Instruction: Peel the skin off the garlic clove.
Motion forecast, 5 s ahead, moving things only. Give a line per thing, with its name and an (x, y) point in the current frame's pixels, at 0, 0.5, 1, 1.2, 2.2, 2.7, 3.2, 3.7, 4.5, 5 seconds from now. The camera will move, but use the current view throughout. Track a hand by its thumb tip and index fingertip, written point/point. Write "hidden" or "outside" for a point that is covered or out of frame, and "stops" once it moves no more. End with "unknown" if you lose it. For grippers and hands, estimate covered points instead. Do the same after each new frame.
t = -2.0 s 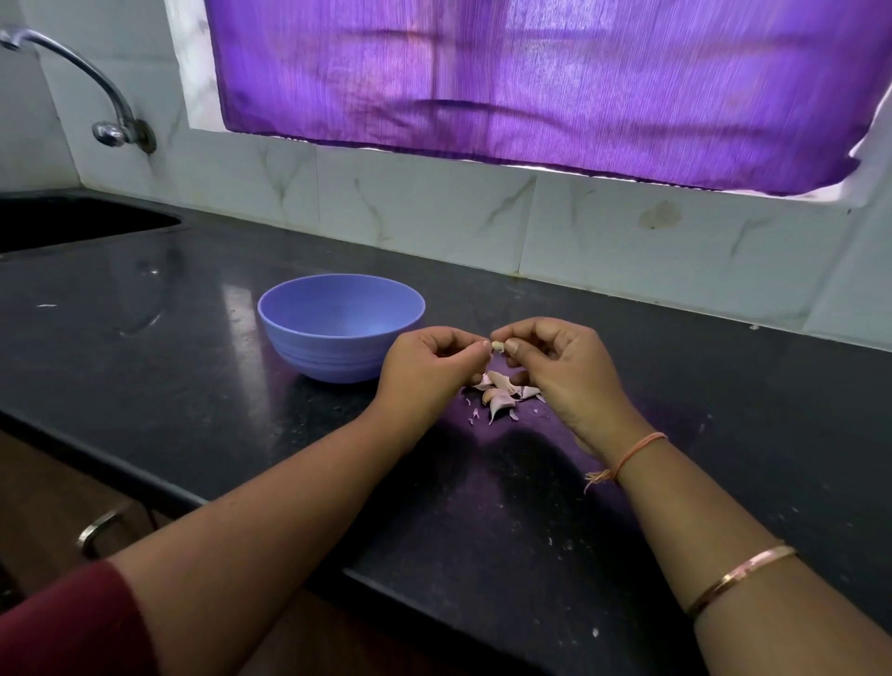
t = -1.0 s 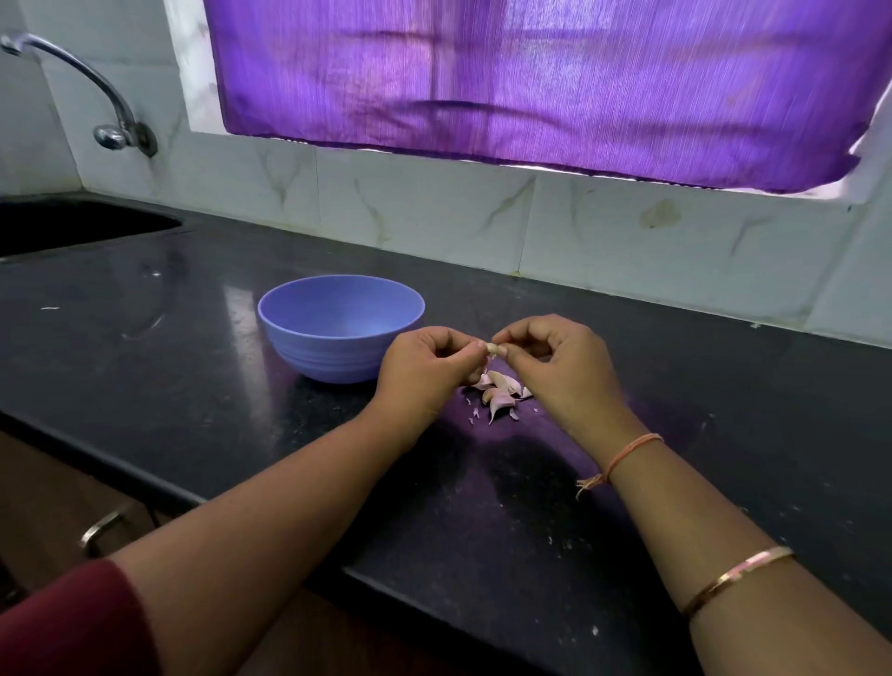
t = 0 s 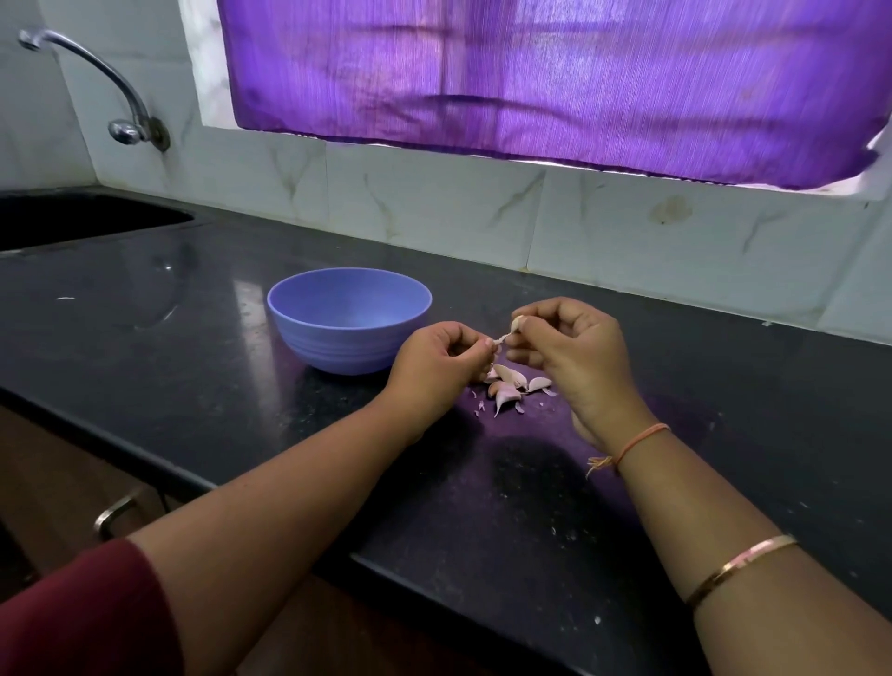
small garlic clove: (516, 325) (514, 332) (506, 332) (503, 336) (509, 328) (520, 328) (505, 336) (499, 342) (509, 333) (509, 326)
left hand: (488, 341)/(497, 351) (498, 337)/(494, 359) (494, 336)/(504, 337) (493, 334)/(505, 338) (487, 341)/(492, 348) (504, 336)/(499, 321) (495, 344)/(504, 348) (494, 351)/(502, 357) (494, 351)/(492, 340) (485, 346)/(490, 334)
right hand: (522, 325)/(513, 321) (511, 339)/(508, 328) (502, 345)/(508, 328) (498, 344)/(504, 337) (507, 335)/(508, 326) (520, 332)/(518, 326) (510, 339)/(504, 331) (500, 342)/(493, 323) (509, 342)/(511, 330) (512, 326)/(512, 329)

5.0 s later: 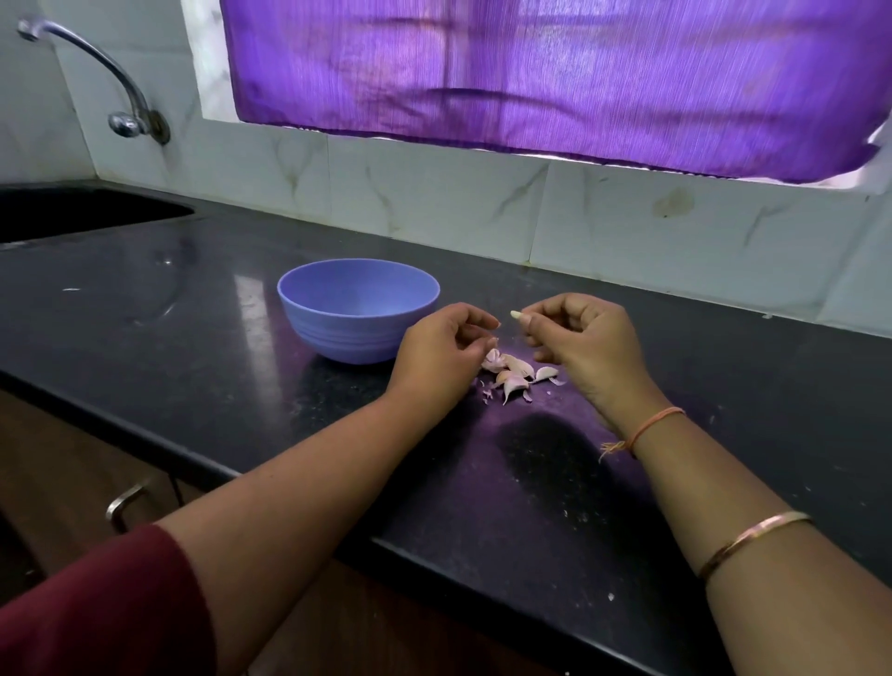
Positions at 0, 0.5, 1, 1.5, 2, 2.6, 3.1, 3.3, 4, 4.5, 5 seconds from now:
small garlic clove: (517, 315) (437, 273) hidden hidden hidden hidden hidden hidden hidden hidden hidden
larger curved garlic clove: (546, 372) (546, 372) (546, 372) (542, 374) (536, 344) (526, 353) (529, 335) (530, 328) (519, 336) (516, 341) (512, 341)
left hand: (493, 335)/(498, 323) (492, 334)/(492, 341) (469, 341)/(491, 331) (492, 349)/(507, 339) (498, 337)/(507, 325) (492, 335)/(503, 326) (493, 336)/(503, 328) (494, 334)/(513, 331) (508, 343)/(520, 343) (505, 343)/(512, 347) (502, 342)/(508, 349)
right hand: (521, 315)/(520, 318) (440, 270)/(437, 266) (507, 288)/(492, 280) (549, 362)/(528, 346) (536, 339)/(521, 336) (525, 356)/(524, 335) (528, 370)/(517, 374) (539, 316)/(529, 314) (523, 336)/(517, 330) (520, 343)/(516, 336) (507, 349)/(501, 333)

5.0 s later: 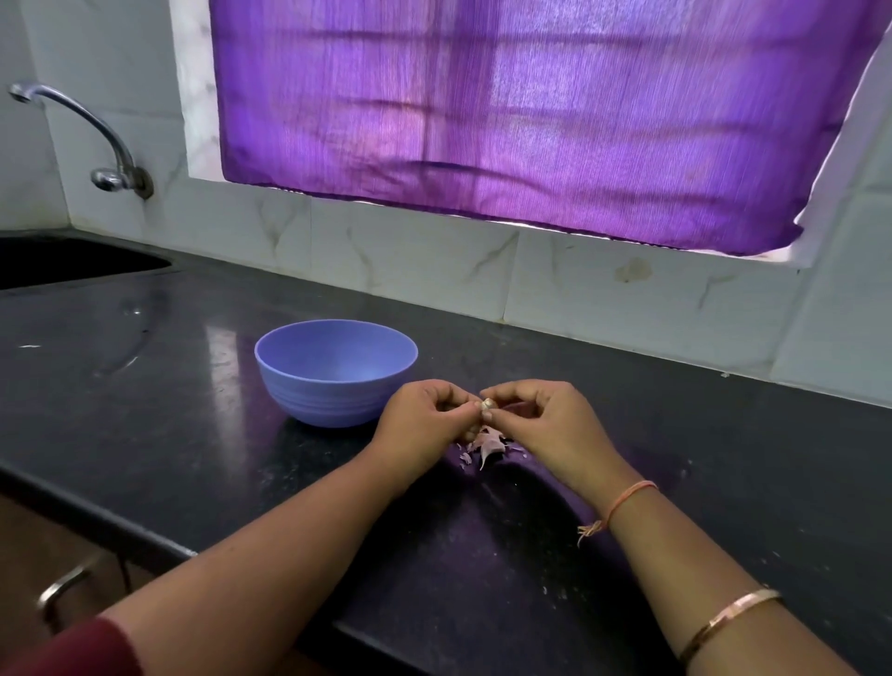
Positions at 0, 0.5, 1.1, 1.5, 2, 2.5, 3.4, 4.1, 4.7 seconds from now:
right hand: (483, 412)/(477, 396) (493, 405)/(483, 397) (492, 418)/(494, 410) (499, 412)/(490, 412) (489, 411)/(482, 410) (485, 408)/(489, 400) (501, 404)/(494, 389) (489, 417)/(487, 402) (489, 417)/(493, 398)

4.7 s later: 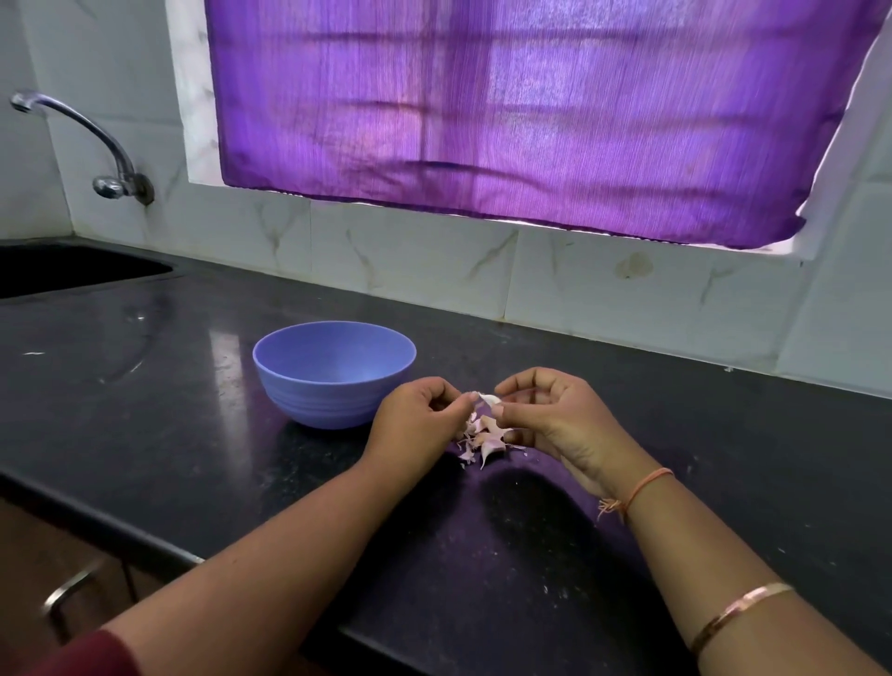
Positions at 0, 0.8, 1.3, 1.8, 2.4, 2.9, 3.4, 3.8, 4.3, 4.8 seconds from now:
left hand: (475, 395)/(472, 414) (483, 407)/(491, 410) (469, 398)/(476, 405) (483, 399)/(486, 395) (486, 401)/(487, 395) (477, 391)/(490, 397) (476, 392)/(487, 396) (471, 387)/(485, 389) (486, 396)/(492, 398) (483, 394)/(496, 398)
right hand: (488, 416)/(491, 397) (484, 420)/(488, 396) (477, 416)/(479, 397) (490, 409)/(499, 374) (487, 396)/(486, 383) (491, 396)/(480, 379) (490, 392)/(477, 374) (487, 399)/(479, 377) (482, 395)/(484, 386) (484, 394)/(483, 387)

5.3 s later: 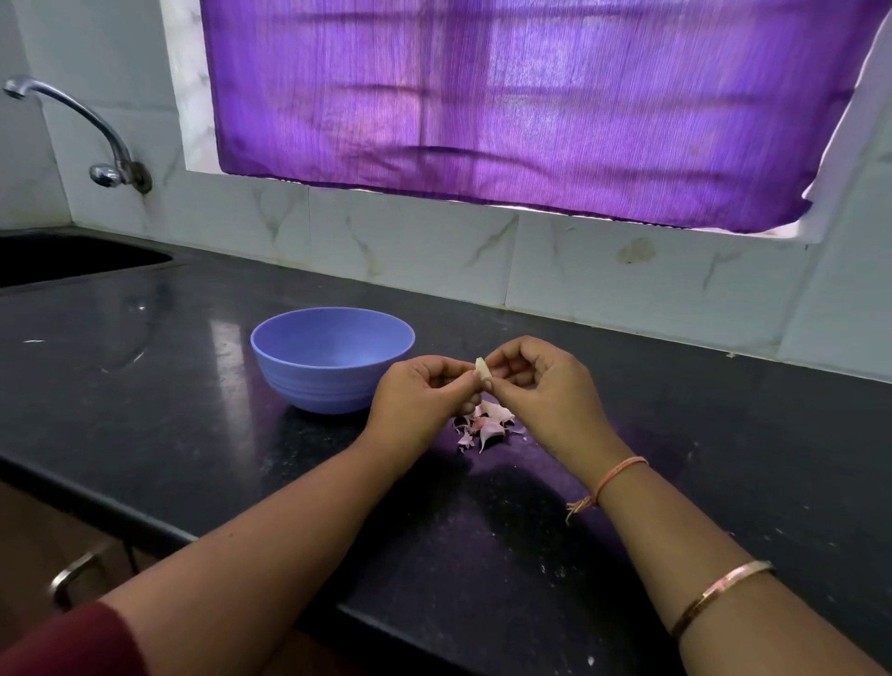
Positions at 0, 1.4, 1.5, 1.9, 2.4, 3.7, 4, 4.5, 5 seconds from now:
larger curved garlic clove: (484, 371) (489, 370) (488, 373) (486, 378) (489, 378) (489, 387) (491, 388) (492, 387) (496, 381)
left hand: (475, 374)/(486, 373) (467, 365)/(470, 387) (471, 375)/(472, 382) (471, 372)/(482, 375) (470, 372)/(480, 375) (487, 397)/(493, 403) (483, 398)/(494, 402) (472, 384)/(481, 391) (464, 378)/(477, 370)
right hand: (478, 371)/(485, 367) (487, 378)/(482, 363) (487, 379)/(482, 365) (481, 382)/(481, 373) (491, 382)/(486, 372) (488, 383)/(480, 366) (490, 381)/(479, 368) (497, 395)/(477, 377) (502, 395)/(485, 371)

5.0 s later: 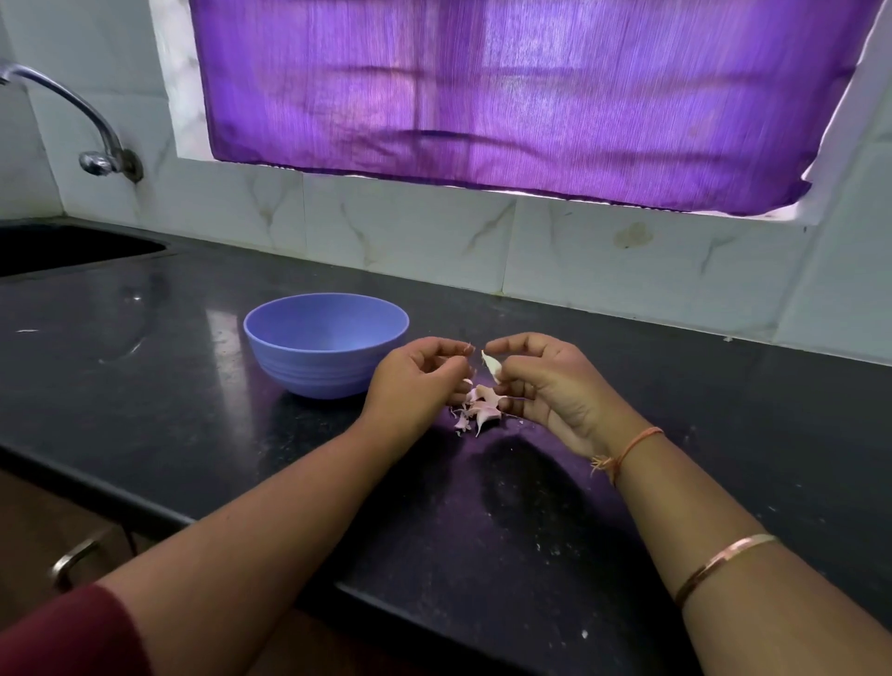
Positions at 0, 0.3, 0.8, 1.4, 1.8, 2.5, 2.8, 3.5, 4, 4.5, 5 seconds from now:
left hand: (459, 362)/(473, 354) (471, 365)/(481, 361) (466, 371)/(474, 367) (480, 374)/(489, 372) (477, 376)/(490, 370) (473, 369)/(481, 375) (465, 363)/(473, 370) (465, 362)/(476, 351) (477, 357)/(483, 356) (463, 355)/(469, 362) (471, 363)/(483, 348)
right hand: (497, 378)/(481, 355) (496, 377)/(484, 367) (484, 371)/(479, 362) (494, 351)/(491, 367) (493, 352)/(487, 368) (481, 356)/(477, 353) (478, 372)/(474, 350) (490, 373)/(484, 353) (479, 374)/(482, 361) (472, 369)/(473, 354) (488, 357)/(489, 350)

